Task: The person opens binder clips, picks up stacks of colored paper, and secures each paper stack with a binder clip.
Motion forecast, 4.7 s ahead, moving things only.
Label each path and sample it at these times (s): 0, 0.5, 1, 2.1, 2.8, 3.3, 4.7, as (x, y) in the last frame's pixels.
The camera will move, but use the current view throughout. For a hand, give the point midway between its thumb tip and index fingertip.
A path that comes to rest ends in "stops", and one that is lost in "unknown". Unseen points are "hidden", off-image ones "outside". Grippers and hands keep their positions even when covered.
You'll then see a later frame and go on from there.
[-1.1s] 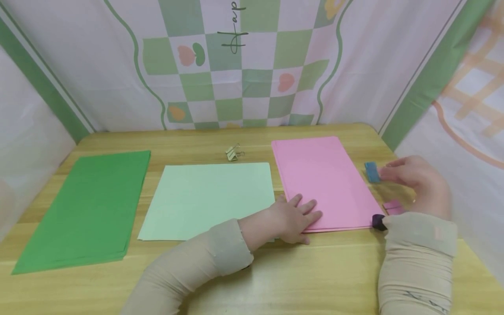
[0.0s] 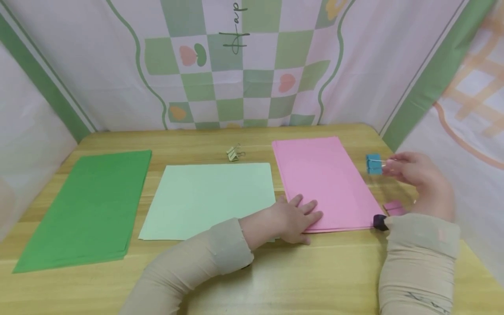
left hand: (328, 229) (327, 220) (315, 187) (302, 170) (296, 167) (299, 161) (300, 151)

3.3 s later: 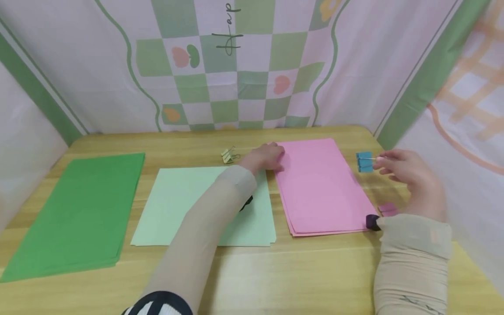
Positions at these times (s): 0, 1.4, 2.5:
left hand: (293, 163) (295, 153) (289, 156)

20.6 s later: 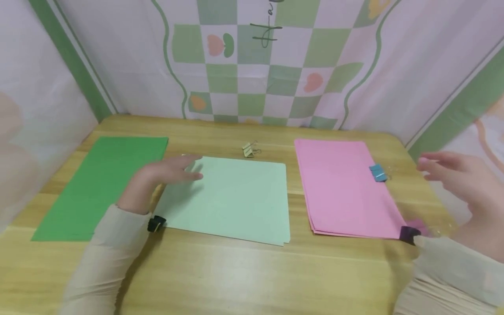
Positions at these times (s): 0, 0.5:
left hand: (212, 166) (210, 178)

